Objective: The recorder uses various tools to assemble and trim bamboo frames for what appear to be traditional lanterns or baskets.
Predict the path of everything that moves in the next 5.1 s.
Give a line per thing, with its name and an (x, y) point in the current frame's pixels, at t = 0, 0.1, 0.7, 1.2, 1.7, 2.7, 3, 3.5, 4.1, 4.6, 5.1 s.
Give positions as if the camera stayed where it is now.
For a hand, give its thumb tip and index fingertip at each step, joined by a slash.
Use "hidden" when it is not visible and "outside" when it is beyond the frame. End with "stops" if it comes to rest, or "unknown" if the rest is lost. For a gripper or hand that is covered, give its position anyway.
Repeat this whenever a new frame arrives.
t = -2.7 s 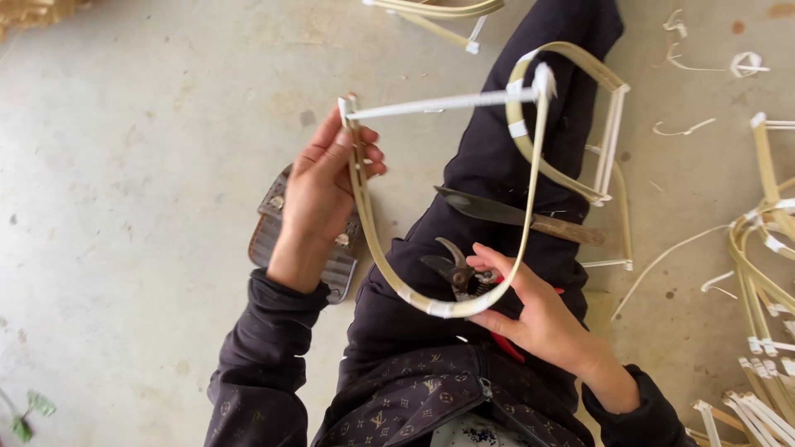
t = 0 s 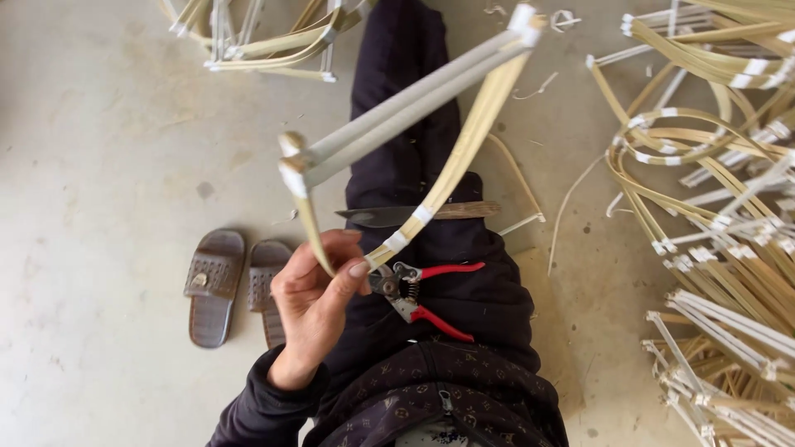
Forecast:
U-shaped bamboo frame with white crossbar: (410, 161) (428, 158) (484, 148) (533, 188) (533, 214) (556, 225) (559, 231) (558, 241) (560, 231) (561, 247) (555, 251)
dark gray cloth: hidden hidden (408, 200) (412, 211) (414, 210) (421, 218) (440, 200) (431, 206) (446, 192) (438, 208) (431, 207)
left hand: (359, 264)/(353, 236) (367, 268)/(361, 238) (390, 292)/(378, 263) (398, 247)/(385, 201) (402, 254)/(405, 209) (419, 262)/(427, 231) (417, 263)/(427, 222) (412, 263)/(421, 218) (415, 263)/(426, 223) (411, 263)/(422, 225) (405, 265)/(417, 227)

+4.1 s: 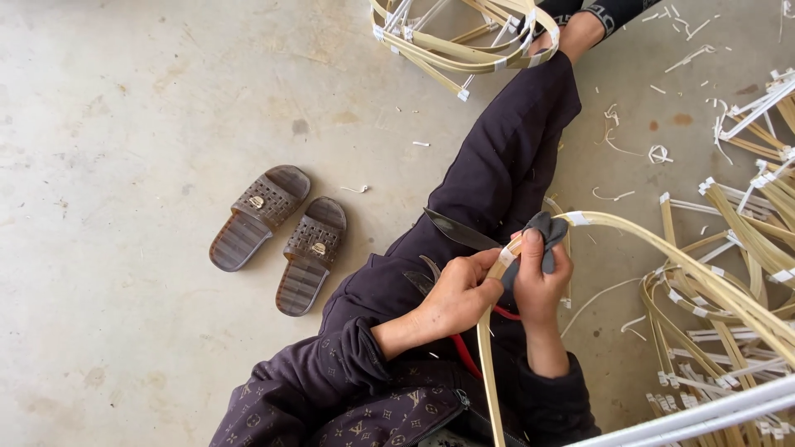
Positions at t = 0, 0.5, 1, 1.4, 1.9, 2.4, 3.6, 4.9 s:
U-shaped bamboo frame with white crossbar: (621, 317) (615, 331) (609, 332) (586, 322) (560, 327) (600, 314) (637, 313) (510, 290)
dark gray cloth: (542, 238) (525, 247) (523, 244) (547, 228) (545, 240) (509, 267) (500, 279) (473, 252)
left hand: (493, 285)/(514, 256) (488, 283)/(508, 255) (482, 282)/(503, 255) (500, 286)/(515, 260) (494, 286)/(510, 269) (481, 290)/(491, 291) (475, 286)/(488, 297) (489, 200)/(498, 175)
right hand: (529, 234)/(521, 235) (515, 244)/(514, 243) (510, 245)/(509, 242) (540, 224)/(533, 224) (531, 231)/(521, 236) (495, 267)/(484, 263) (499, 277)/(491, 260) (458, 248)/(447, 260)

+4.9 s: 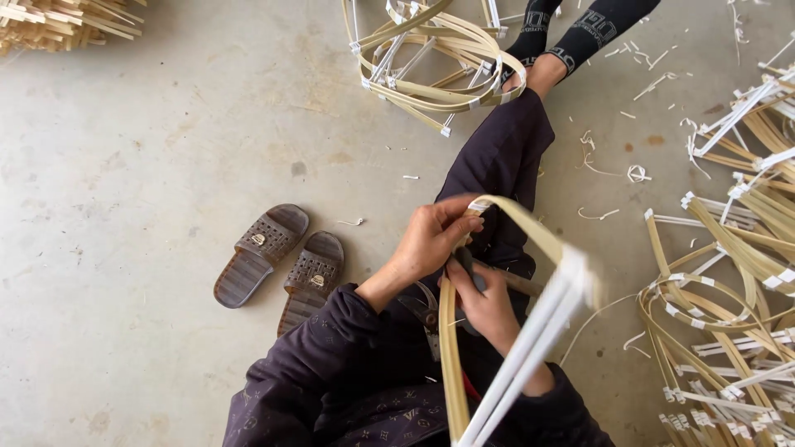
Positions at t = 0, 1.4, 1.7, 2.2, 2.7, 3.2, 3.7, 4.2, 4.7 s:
U-shaped bamboo frame with white crossbar: (503, 304) (526, 257) (534, 265) (524, 281) (499, 289) (497, 271) (527, 271) (528, 258) (505, 241)
dark gray cloth: (467, 271) (475, 256) (568, 204) (552, 213) (546, 219) (520, 217) (576, 194) (540, 216) (493, 263)
left hand: (477, 220)/(484, 197) (457, 292)/(470, 264) (451, 304)/(471, 284) (448, 315)/(467, 292) (437, 322)/(455, 298) (437, 308)/(456, 284) (440, 303)/(461, 279) (455, 294)/(473, 271) (449, 276)/(468, 266)
right hand: (452, 267)/(443, 280) (472, 249)/(467, 246) (574, 186)/(552, 188) (568, 198)/(550, 186) (558, 213)/(557, 193) (524, 219)/(522, 201) (574, 193)/(552, 185) (531, 218)/(525, 218) (482, 249)/(475, 240)

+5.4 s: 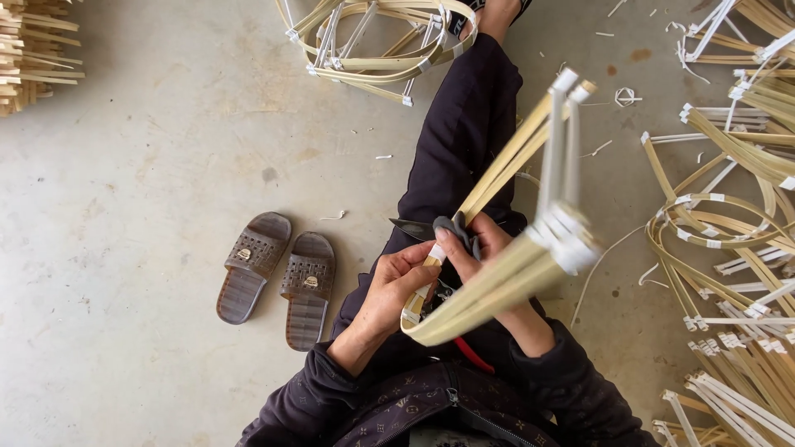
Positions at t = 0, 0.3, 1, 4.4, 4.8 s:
U-shaped bamboo frame with white crossbar: (509, 230) (491, 232) (473, 233) (424, 139) (459, 187)
dark gray cloth: (455, 232) (504, 165) (492, 178) hidden hidden
left hand: (434, 270)/(449, 245) (427, 289)/(448, 263) (417, 292)/(440, 268) (394, 202)/(411, 180) (395, 259)/(414, 237)
right hand: (439, 235)/(449, 235) (494, 173)/(497, 179) (485, 185)/(483, 175) unknown

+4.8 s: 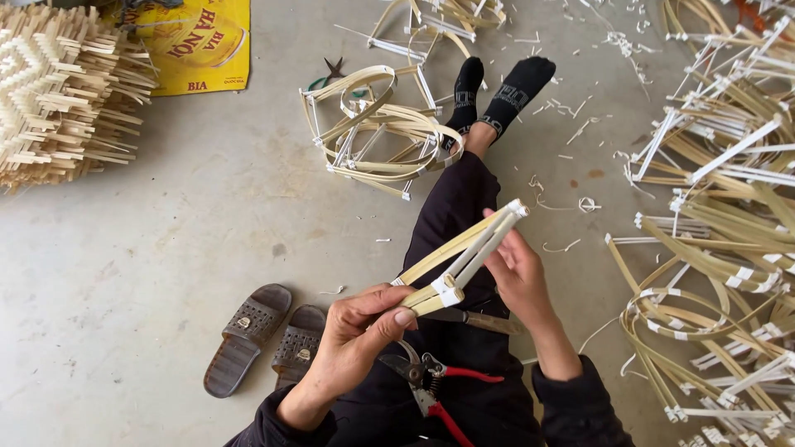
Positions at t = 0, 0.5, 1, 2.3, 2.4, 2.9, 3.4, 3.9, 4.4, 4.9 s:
U-shaped bamboo frame with white crossbar: (457, 261) (434, 267) (368, 365) (383, 438) (382, 438) (385, 439) outside (398, 434) (371, 181) (356, 152)
U-shaped bamboo frame with white crossbar: (525, 289) (525, 289) (525, 289) (525, 289) (525, 289) (525, 289) (525, 289) (525, 289) (525, 289) (522, 306)
red-handled pruning shears: (432, 385) (432, 385) (436, 397) (474, 337) (505, 330) (482, 341) (465, 362) (467, 361) (434, 386) (434, 386)
left hand: (408, 312)/(423, 296) (365, 273)/(375, 235) (367, 264)/(376, 246) (422, 343)/(438, 329) (420, 341)/(437, 327) (425, 339)/(439, 325) (436, 362)/(452, 344) (432, 345)/(449, 332) (333, 177)/(335, 168) (331, 251)/(330, 244)
right hand: (486, 249)/(489, 218) (482, 272)/(473, 259) (446, 431)/(445, 357) (478, 357)/(481, 305) (494, 344)/(506, 296) (482, 361)/(489, 308) (465, 385)/(466, 335) (462, 373)/(467, 350) (493, 368)/(500, 331) (546, 334)/(552, 330)

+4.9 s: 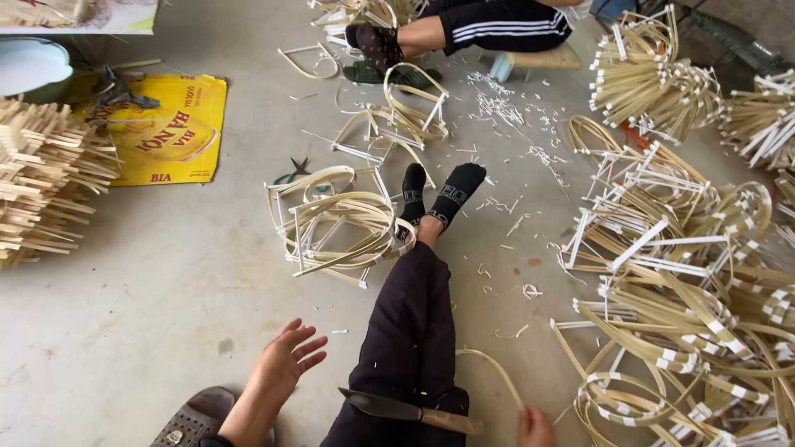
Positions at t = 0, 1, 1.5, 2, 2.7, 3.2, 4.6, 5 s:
U-shaped bamboo frame with white crossbar: (497, 379) (387, 267) (461, 312) (455, 316) (421, 353) (342, 444) outside (403, 391)
wooden-handled knife: (412, 412) (412, 412) (412, 412) (412, 412) (412, 412) (412, 412) (412, 412) (414, 382)
left hand: (300, 329)/(299, 321) (342, 323)/(337, 288) (402, 408)/(393, 365) (375, 402)/(365, 365) (368, 358)/(381, 334) (343, 341)/(355, 324) (366, 446)/outside (332, 415)/(353, 407)
right hand: (524, 408)/(529, 404) (486, 352)/(490, 323) (449, 327)/(444, 308) (459, 332)/(452, 321) outside outside (454, 407)/(432, 406) (424, 403)/(424, 379)

